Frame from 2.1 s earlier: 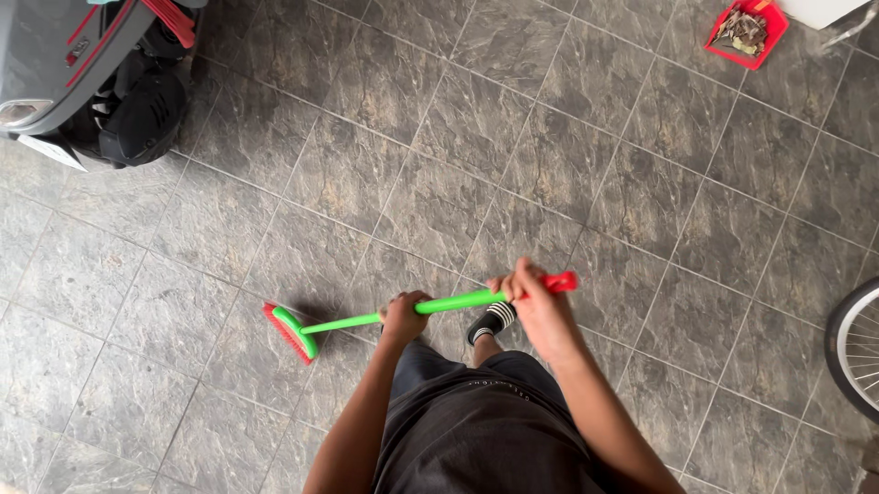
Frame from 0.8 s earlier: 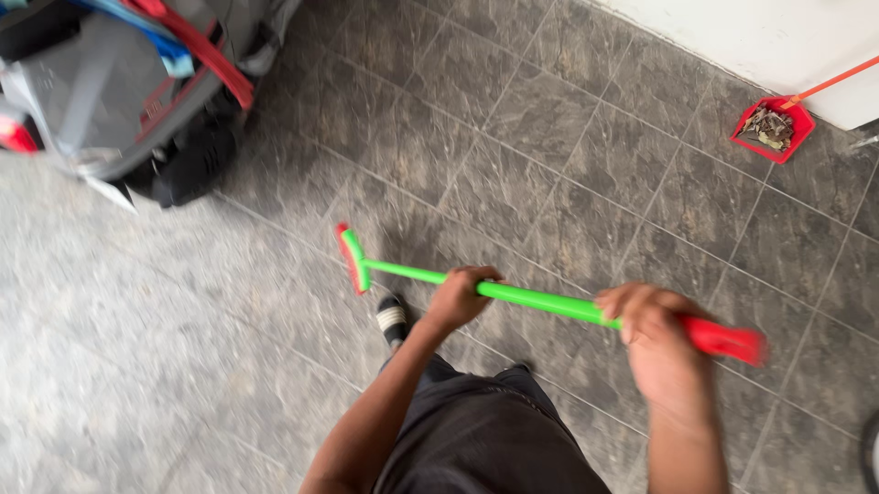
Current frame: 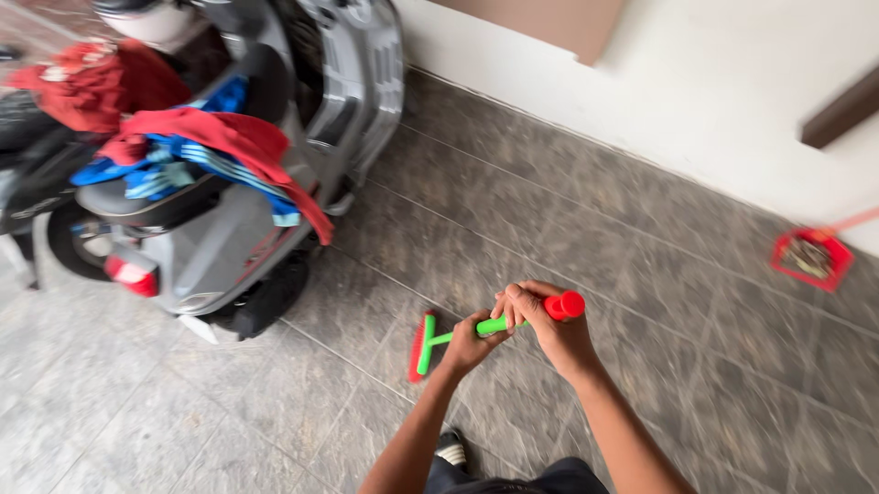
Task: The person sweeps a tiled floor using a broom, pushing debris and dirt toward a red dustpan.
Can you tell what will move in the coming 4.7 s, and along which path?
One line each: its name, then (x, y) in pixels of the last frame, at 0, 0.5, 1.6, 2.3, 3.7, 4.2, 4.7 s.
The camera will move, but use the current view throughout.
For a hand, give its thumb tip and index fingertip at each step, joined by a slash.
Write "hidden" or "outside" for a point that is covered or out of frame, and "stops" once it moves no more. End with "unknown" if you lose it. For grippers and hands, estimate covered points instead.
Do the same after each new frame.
green and red broom: (481, 328) (463, 234) (444, 231) (435, 239) (433, 258) (439, 284) (471, 347)
left hand: (507, 335)/(496, 320) (476, 201)/(433, 139) (449, 180)/(381, 134) (450, 199)/(391, 148) (451, 213)/(395, 157) (455, 280)/(403, 229) (492, 323)/(482, 322)
right hand: (515, 288)/(515, 319) (454, 155)/(458, 93) (417, 154)/(410, 77) (429, 171)/(431, 101) (426, 182)/(428, 118) (441, 251)/(431, 237) (497, 308)/(489, 317)

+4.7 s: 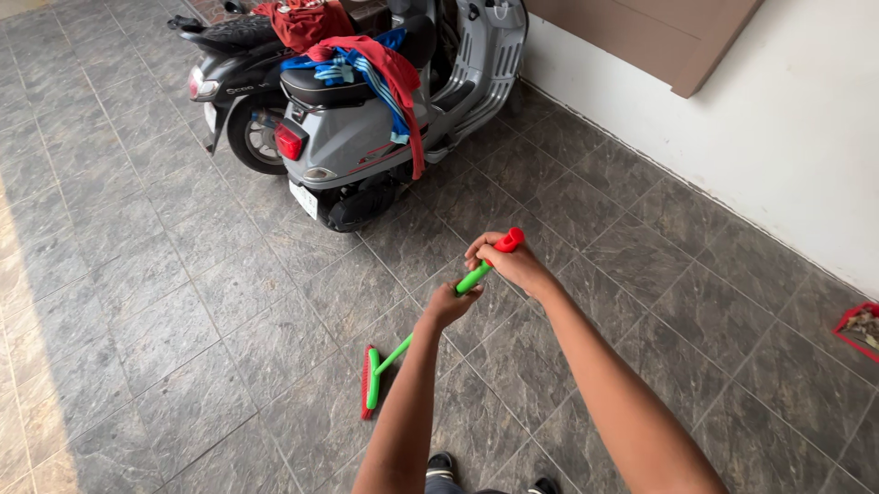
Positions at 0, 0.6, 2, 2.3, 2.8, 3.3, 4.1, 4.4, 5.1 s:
green and red broom: (450, 295) (526, 333) outside outside (448, 417) (468, 367) (542, 378) (448, 328) (576, 346)
left hand: (481, 292)/(474, 291) (553, 338)/(555, 335) outside outside (466, 434)/(471, 421) (483, 403)/(487, 393) (544, 426)/(549, 427) (450, 352)/(450, 347) (582, 388)/(587, 387)
right hand: (481, 252)/(472, 258) (551, 296)/(542, 306) outside outside (588, 469)/(579, 489) (540, 416)/(530, 409) outside (560, 362)/(551, 363) (595, 372)/(581, 382)

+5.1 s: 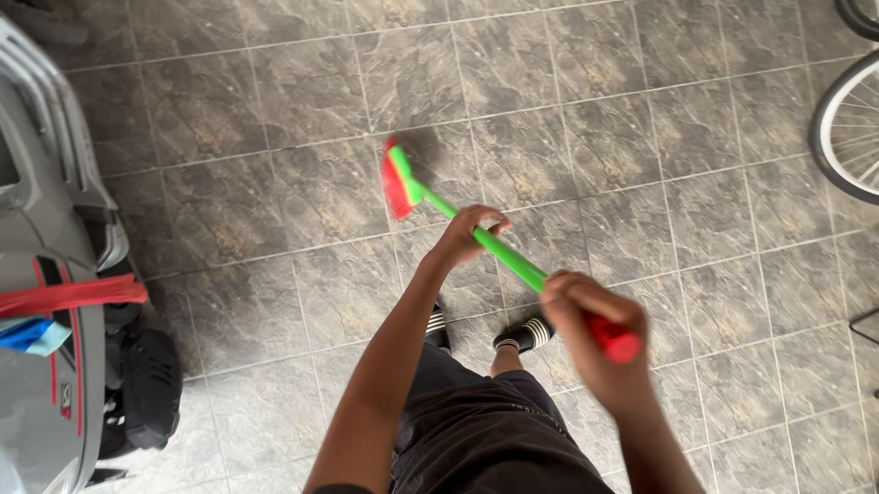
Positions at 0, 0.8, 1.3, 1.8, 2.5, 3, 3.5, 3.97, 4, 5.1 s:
green and red broom: (478, 233) (452, 300) (508, 282) (632, 236) (588, 241) (571, 221) (358, 265) (331, 225) (339, 221) (387, 257)
left hand: (504, 228)/(505, 222) (469, 294)/(464, 289) (516, 277)/(520, 272) (636, 239)/(609, 244) (594, 233)/(573, 248) (581, 237)/(570, 235) (379, 266)/(376, 262) (357, 231)/(362, 225) (364, 227)/(373, 220) (405, 267)/(400, 263)
right hand: (547, 300)/(548, 321) (589, 278)/(570, 254) (650, 270)/(639, 290) (787, 342)/(788, 354) (673, 294)/(675, 316) (668, 366)/(690, 370) (473, 190)/(474, 203) (412, 216)/(405, 225) (422, 212)/(414, 219) (504, 176)/(496, 200)

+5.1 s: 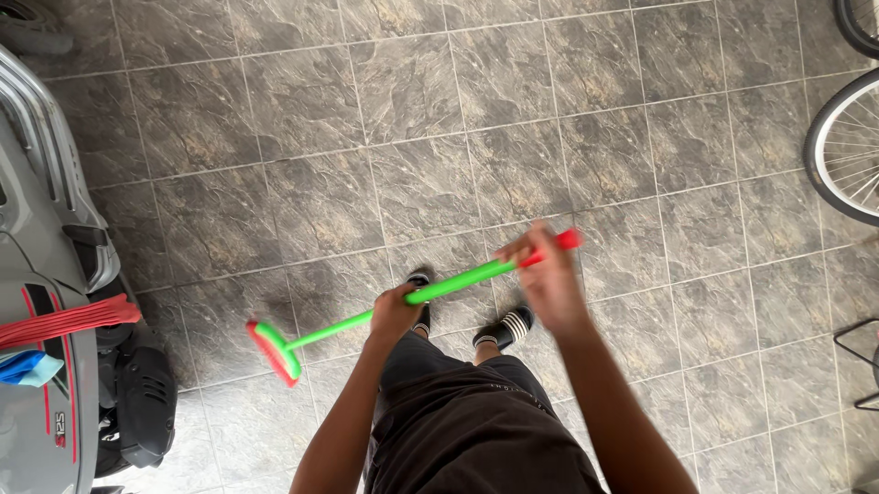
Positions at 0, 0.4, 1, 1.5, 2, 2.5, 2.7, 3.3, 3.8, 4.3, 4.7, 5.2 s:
green and red broom: (409, 299) (410, 255) (519, 192) (441, 271) (560, 222) (708, 166) (730, 213) (693, 176) (706, 122) (405, 121) (479, 56) (574, 10)
left hand: (423, 299)/(418, 294) (427, 247)/(427, 243) (543, 202)/(546, 198) (455, 272)/(451, 269) (565, 229)/(564, 227) (701, 183)/(685, 192) (719, 227)/(699, 243) (674, 188)/(653, 198) (688, 158)/(692, 153) (397, 148)/(406, 142) (483, 109)/(495, 101) (582, 86)/(586, 88)
right hand: (538, 232)/(529, 256) (513, 222)/(518, 243) (632, 300)/(626, 297) (583, 228)/(584, 247) (729, 216)/(728, 251) outside outside (796, 225)/(818, 246) outside (525, 90)/(516, 104) (621, 20)/(604, 29) (680, 10)/(682, 36)

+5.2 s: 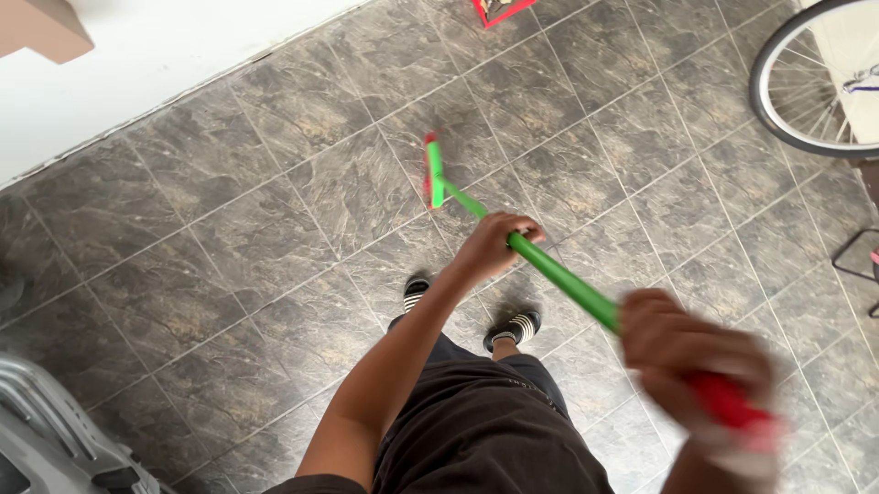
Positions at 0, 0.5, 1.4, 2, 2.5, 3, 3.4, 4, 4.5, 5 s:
green and red broom: (512, 239) (463, 289) (664, 213) (623, 223) (630, 183) (435, 187) (538, 116) (666, 95) (673, 75) (747, 4)
left hand: (538, 242)/(542, 242) (464, 288)/(474, 284) (654, 218)/(640, 226) (614, 225)/(595, 240) (623, 205)/(616, 204) (434, 195)/(439, 196) (541, 142)/(547, 147) (649, 147)/(643, 154) (665, 119)/(644, 129) (720, 33)/(694, 48)
right hand: (642, 380)/(653, 400) (640, 255)/(637, 290) outside (740, 303)/(766, 326) outside (557, 147)/(561, 166) (688, 127)/(687, 158) outside (808, 97)/(854, 119) outside

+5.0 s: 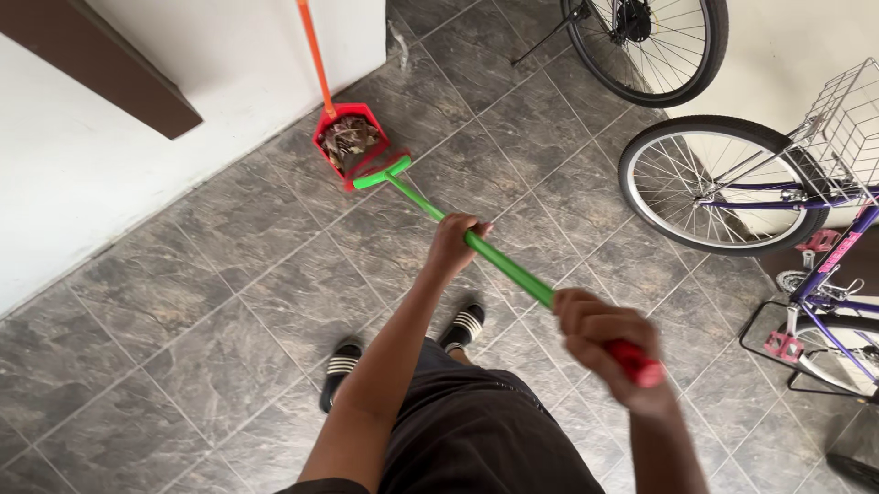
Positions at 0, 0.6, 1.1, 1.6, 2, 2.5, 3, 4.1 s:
green and red broom: (470, 237) (661, 234) (642, 189) (594, 187) (658, 167) (634, 139) (764, 74) (742, 127)
left hand: (491, 226)/(475, 238) (649, 242)/(652, 241) (633, 197)/(626, 203) (585, 185)/(582, 195) (645, 172)/(628, 184) (603, 137)/(590, 155) (737, 89)/(714, 98) (722, 133)/(704, 147)
right hand: (568, 347)/(590, 363) (712, 275)/(747, 276) (856, 239)/outside (827, 227)/(844, 228) (869, 116)/outside (842, 124)/(874, 129) outside outside

